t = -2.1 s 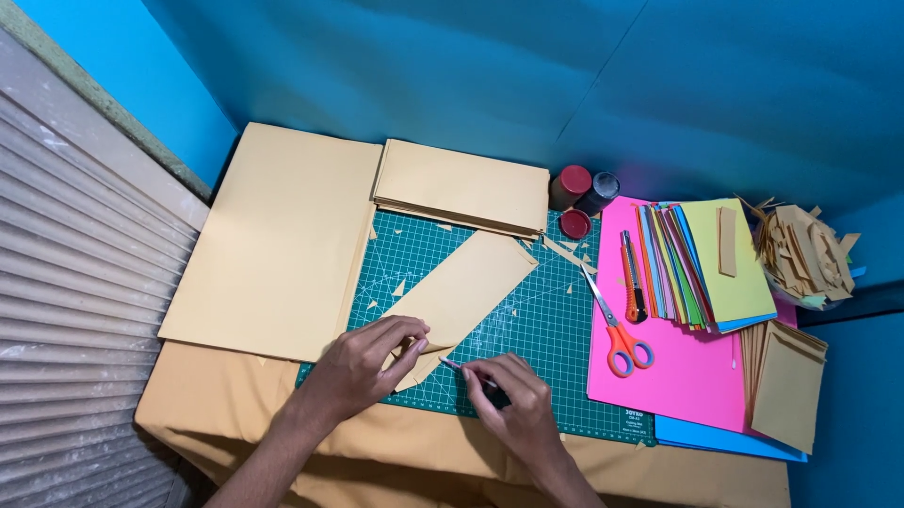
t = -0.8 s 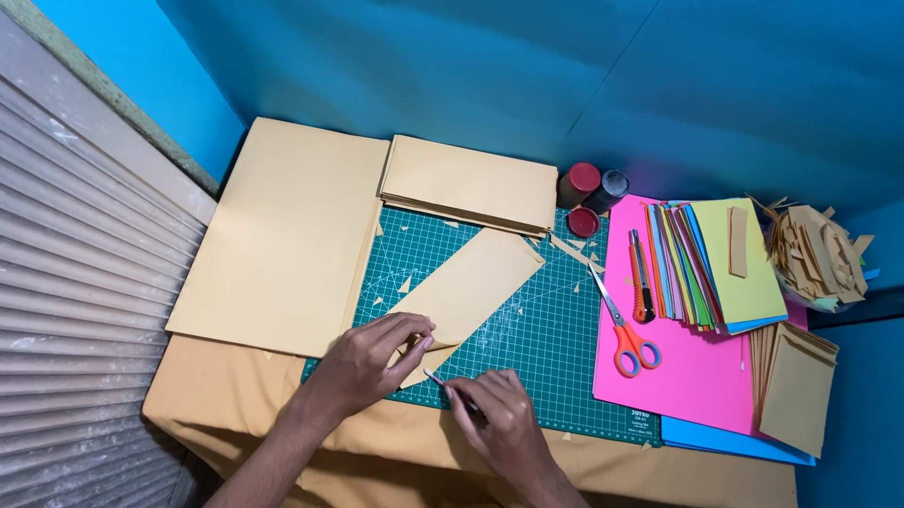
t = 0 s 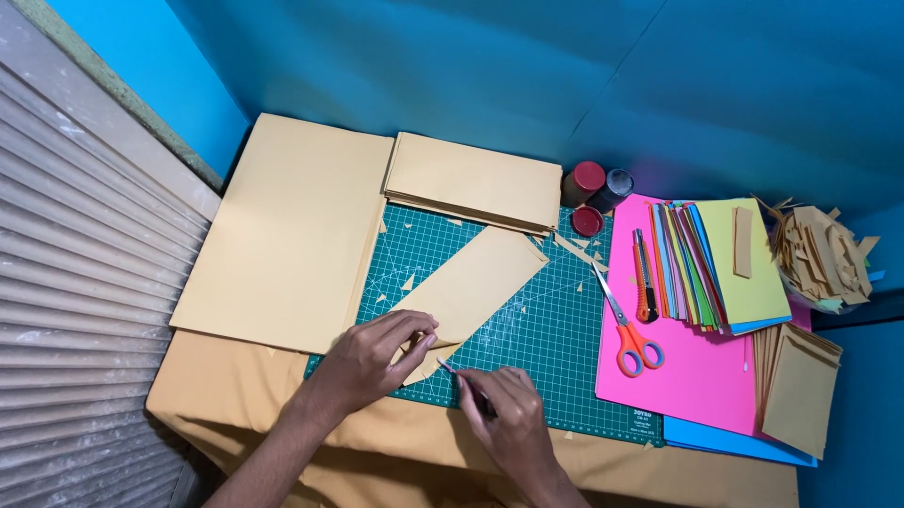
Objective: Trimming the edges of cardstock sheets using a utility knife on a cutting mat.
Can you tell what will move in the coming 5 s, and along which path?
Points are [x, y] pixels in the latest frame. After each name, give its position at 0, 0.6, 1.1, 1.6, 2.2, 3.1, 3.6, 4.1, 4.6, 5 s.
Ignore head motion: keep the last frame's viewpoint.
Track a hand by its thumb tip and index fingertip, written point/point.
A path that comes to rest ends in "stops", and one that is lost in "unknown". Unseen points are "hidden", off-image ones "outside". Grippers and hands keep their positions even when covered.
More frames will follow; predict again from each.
thin glue applicator stick: [452, 371] [445, 377] [441, 386] [462, 365] [473, 359] [450, 374] [439, 386] [539, 285] [635, 187] [639, 198]
left hand: [430, 343]/[433, 329] [431, 343]/[434, 331] [430, 344]/[433, 330] [429, 343]/[434, 331] [429, 344]/[434, 332] [430, 344]/[433, 330] [430, 343]/[433, 331] [437, 358]/[438, 349] stops
right hand: [459, 388]/[459, 371] [454, 386]/[454, 376] [449, 396]/[447, 386] [472, 377]/[470, 363] [479, 371]/[478, 357] [459, 385]/[458, 372] [446, 397]/[445, 383] [653, 239]/[657, 231] [634, 185]/[636, 177] [664, 190]/[668, 180]

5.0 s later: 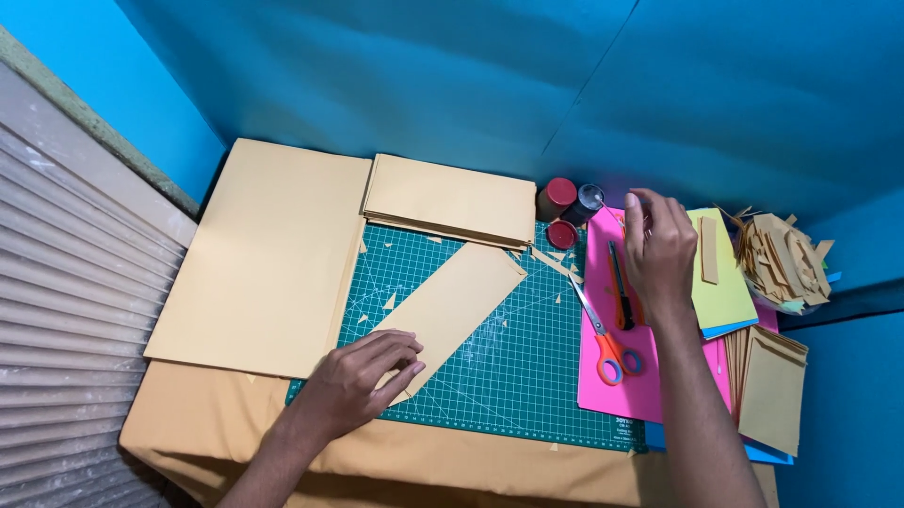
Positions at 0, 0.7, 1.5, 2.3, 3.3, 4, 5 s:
left hand: [418, 368]/[417, 361] [422, 380]/[419, 350] [417, 389]/[420, 357] [412, 396]/[421, 355] [408, 443]/[421, 356] stops
right hand: [630, 202]/[634, 192] [448, 384]/[463, 322] [447, 393]/[448, 339] [419, 431]/[417, 377] [409, 461]/[409, 389] [444, 408]/[451, 342] [443, 409]/[439, 355]

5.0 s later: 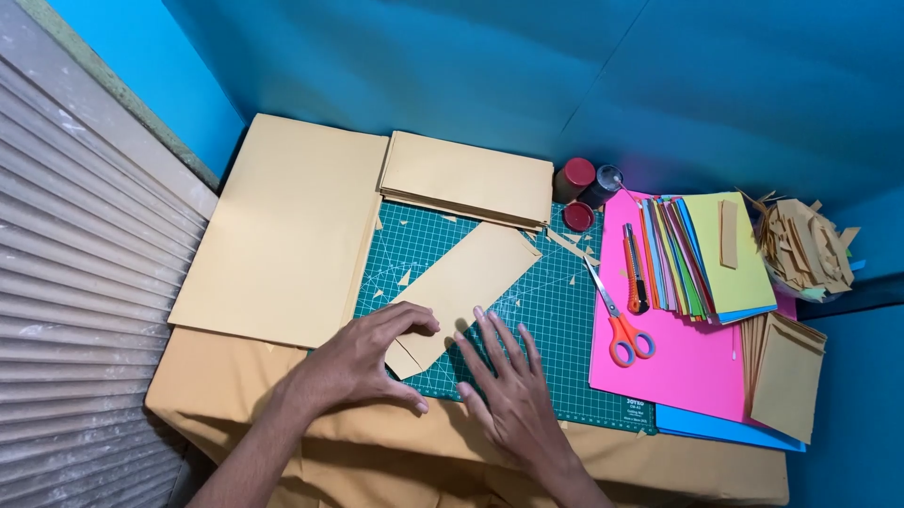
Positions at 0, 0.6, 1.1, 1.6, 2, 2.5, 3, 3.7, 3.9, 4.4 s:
thin glue applicator stick: [629, 192] [629, 192] [629, 192] [629, 192] [629, 192] [631, 195] [645, 200] [552, 253] stops
long tan paper envelope: [458, 294] [458, 293] [458, 294] [464, 297] [464, 297] [464, 297] [462, 305] [451, 316] stops
left hand: [426, 414]/[437, 333] [430, 414]/[439, 333] [427, 417]/[437, 336] [435, 340]/[439, 332] [459, 345]/[468, 293] [483, 307]/[493, 283] [547, 256]/[551, 243] [526, 249]/[532, 241] [525, 247]/[532, 240] [520, 250]/[528, 234]
right hand: [459, 385]/[455, 333] [441, 403]/[439, 345] [487, 394]/[501, 389] [528, 369]/[526, 364] [610, 295]/[606, 283] [620, 199]/[632, 181] [657, 206]/[658, 200] [564, 257]/[564, 249] [561, 257]/[562, 251] [554, 259]/[556, 252]

